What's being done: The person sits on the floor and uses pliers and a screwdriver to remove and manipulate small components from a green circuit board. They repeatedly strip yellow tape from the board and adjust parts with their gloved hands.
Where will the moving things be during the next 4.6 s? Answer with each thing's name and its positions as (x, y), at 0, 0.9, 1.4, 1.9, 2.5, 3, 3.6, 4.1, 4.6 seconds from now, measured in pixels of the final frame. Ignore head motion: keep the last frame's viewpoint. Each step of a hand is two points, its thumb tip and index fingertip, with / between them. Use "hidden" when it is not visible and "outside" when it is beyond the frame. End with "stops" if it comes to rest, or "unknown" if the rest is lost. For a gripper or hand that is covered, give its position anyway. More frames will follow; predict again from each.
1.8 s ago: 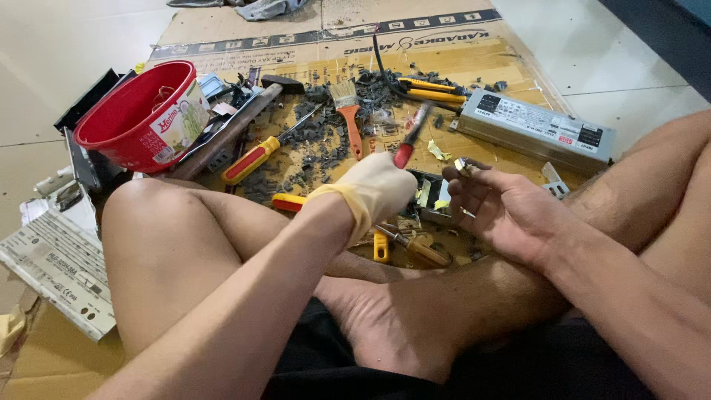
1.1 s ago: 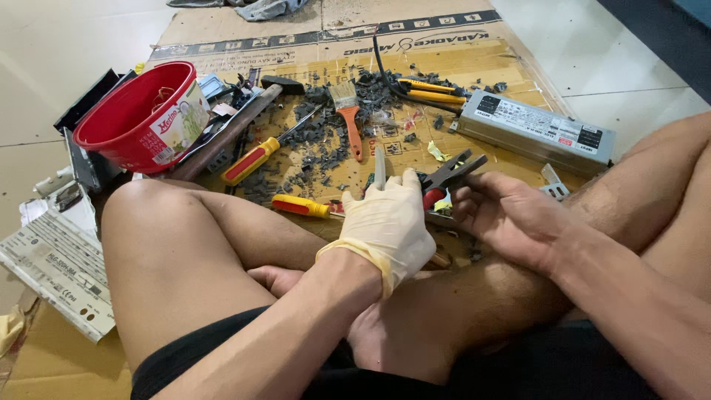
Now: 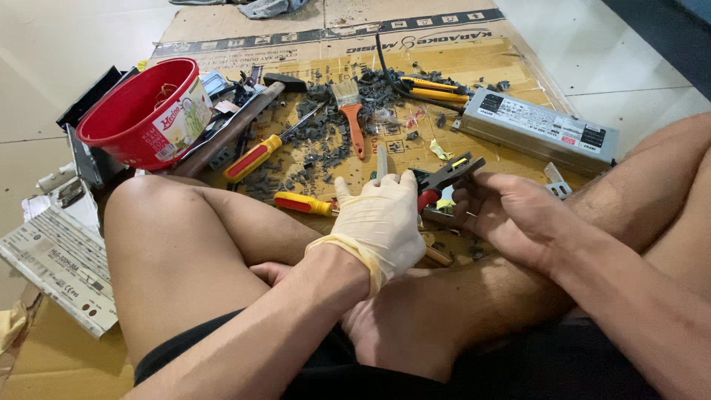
red and black handled pliers: (422, 194) (427, 199) (430, 195) (427, 209) (430, 202) (435, 194) (417, 205) (410, 207) (395, 219)
small component wrapped in yellow tape: (462, 167) (467, 168) (468, 159) (459, 171) (458, 167) (480, 164) (464, 175) (448, 180) (431, 197)
left hand: (402, 237)/(405, 179) (407, 242)/(414, 187) (412, 237)/(413, 187) (422, 259)/(417, 223) (424, 227)/(423, 229) (416, 228)/(426, 209) (392, 243)/(407, 187) (394, 247)/(397, 211) (380, 255)/(382, 211)
right hand: (469, 178)/(462, 172) (475, 175)/(462, 172) (471, 161)/(458, 171) (463, 165)/(464, 172) (461, 167)/(452, 173) (493, 165)/(494, 174) (473, 175)/(479, 183) (461, 154)/(444, 179) (436, 198)/(434, 204)

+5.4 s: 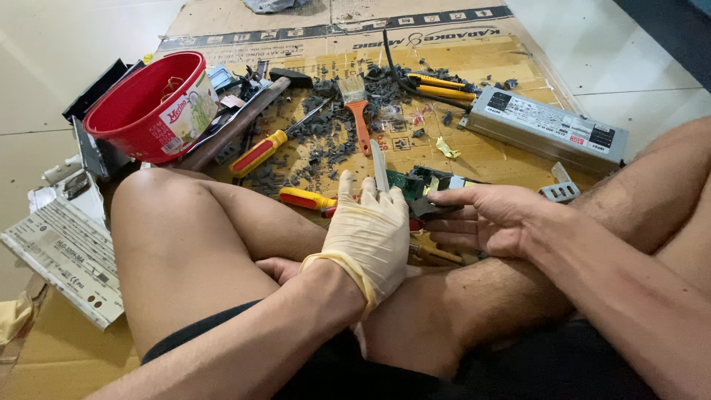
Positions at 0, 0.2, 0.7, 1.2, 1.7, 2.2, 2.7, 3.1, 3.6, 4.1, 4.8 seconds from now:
red and black handled pliers: (404, 213) (402, 213) (399, 226) (398, 209) (399, 218) (396, 212) (421, 161) (427, 153) (406, 182) (340, 162) (321, 170)
small component wrapped in yellow tape: (429, 197) (426, 197) (425, 208) (432, 197) (432, 209) (429, 195) (442, 192) (451, 190) (461, 188) (427, 189) (410, 208)
left hand: (392, 235)/(391, 192) (402, 256)/(390, 194) (388, 251)/(386, 222) (386, 243)/(380, 207) (385, 252)/(383, 207) (392, 245)/(385, 210) (432, 184)/(434, 204) (437, 166)/(443, 190) (399, 203)/(394, 183) (364, 154)/(351, 152) (400, 211)/(405, 198)
right hand: (430, 199)/(433, 205) (430, 201)/(432, 207) (423, 204)/(427, 213) (436, 193)/(434, 197) (433, 209)/(434, 206) (432, 197)/(430, 196) (394, 233)/(393, 216) (387, 235)/(383, 188) (470, 176)/(444, 177) (436, 193)/(428, 186) (413, 204)/(402, 209)

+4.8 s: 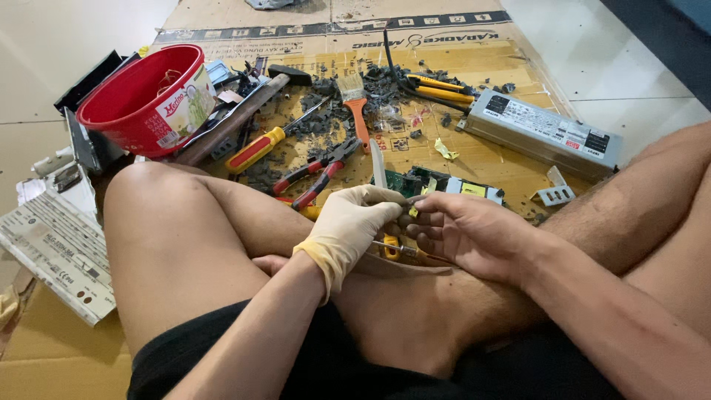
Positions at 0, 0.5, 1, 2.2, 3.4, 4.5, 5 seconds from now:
small component wrapped in yellow tape: (410, 208) (409, 207) (433, 189) (419, 196) (402, 206) (400, 204) (399, 196)
left hand: (400, 211)/(405, 198) (388, 206)/(390, 202) (393, 188)/(391, 183) (415, 191)/(414, 191) (393, 197)/(396, 197) (404, 197)/(390, 206) (394, 196)/(396, 193)
right hand: (414, 203)/(403, 208) (422, 207)/(409, 204) (437, 180)/(420, 182) (418, 197)/(420, 180) (409, 212)/(412, 195) (396, 201)/(393, 206) (406, 192)/(400, 195)

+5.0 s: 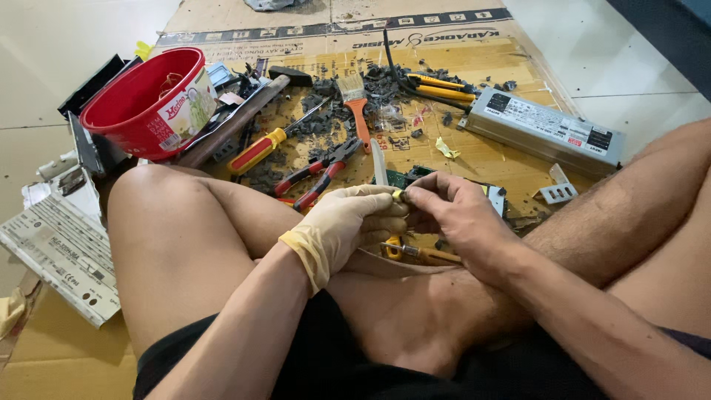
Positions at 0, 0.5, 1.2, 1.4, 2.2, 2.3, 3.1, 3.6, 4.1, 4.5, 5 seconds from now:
small component wrapped in yellow tape: (400, 196) (404, 195) (405, 199) (407, 204) (404, 201) (404, 201) (401, 209) (418, 192) (432, 184) (445, 179) (446, 170)
left hand: (395, 196)/(396, 192) (404, 197)/(398, 198) (407, 200)/(402, 198) (409, 202)/(402, 199) (401, 200)/(393, 195) (397, 199)/(394, 194) (394, 207)/(395, 209) (391, 204)/(391, 195) (389, 230)/(390, 226) (402, 209)/(393, 209) (400, 200)/(381, 192)
right hand: (406, 192)/(401, 194) (406, 192)/(403, 190) (403, 192)/(406, 195) (403, 195)/(404, 198) (404, 198)/(403, 194) (406, 198)/(403, 193) (400, 209)/(402, 200) (423, 189)/(416, 185) (438, 182)/(436, 178) (448, 172)/(447, 176) (448, 174)/(448, 172)

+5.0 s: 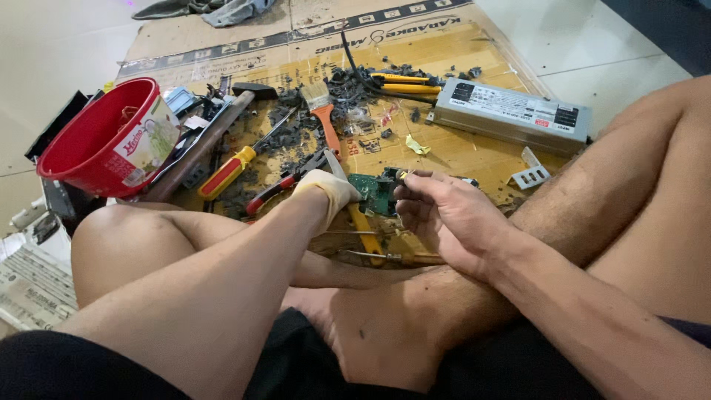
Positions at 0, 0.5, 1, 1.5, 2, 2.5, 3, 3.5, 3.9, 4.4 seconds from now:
small component wrapped in yellow tape: (403, 177) (396, 177) (392, 179) (396, 184) (395, 178) (394, 179) (392, 178) (389, 180) (395, 178) (410, 176)
knife with yellow handle: (351, 206) (336, 188) (345, 202) (352, 206) (349, 207) (346, 207) (346, 208) (347, 208) (349, 208) (364, 210)
left hand: (370, 208)/(351, 201) (356, 154)/(367, 153) (383, 185)/(389, 169) (388, 190)/(393, 176) (387, 187)/(391, 170) (386, 184)/(392, 172) (377, 177)/(378, 170) (386, 186)/(391, 176) (390, 183)/(390, 170) (388, 190)/(381, 205)
right hand: (405, 180)/(406, 177) (401, 179)/(396, 171) (392, 184)/(386, 181) (401, 181)/(398, 181) (402, 176)/(396, 181) (403, 175)/(395, 182) (402, 180)/(401, 178) (393, 184)/(395, 178) (398, 182)/(396, 175) (408, 176)/(413, 171)

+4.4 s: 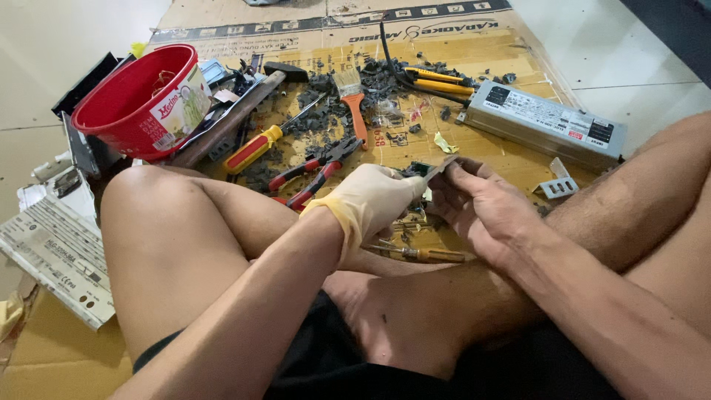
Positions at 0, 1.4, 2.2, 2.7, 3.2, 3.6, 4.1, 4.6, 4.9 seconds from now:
red and black handled pliers: (318, 168) (318, 168) (318, 168) (318, 168) (318, 168) (318, 168) (323, 164) (370, 161) (399, 184)
small component wrapped in yellow tape: (448, 169) (434, 174) (437, 173) (422, 174) (420, 174) (427, 177) (429, 179) (443, 171) (447, 166)
knife with yellow handle: (397, 198) (388, 236) (387, 228) (381, 222) (370, 219) (361, 214) (399, 202) stops
left hand: (428, 179)/(416, 194) (416, 182)/(422, 211) (435, 182)/(438, 169) (410, 177)/(416, 170) (418, 175)/(401, 185) (401, 191)/(390, 196) (328, 186)/(304, 168) (364, 178)/(370, 170) (394, 204)/(389, 209)
right hand: (445, 169)/(451, 164) (436, 168)/(439, 163) (443, 172)/(434, 170) (432, 175)/(425, 174) (434, 178)/(429, 180) (437, 175)/(430, 181) (437, 177)/(431, 182) (451, 167)/(450, 171) (454, 169)/(453, 169)

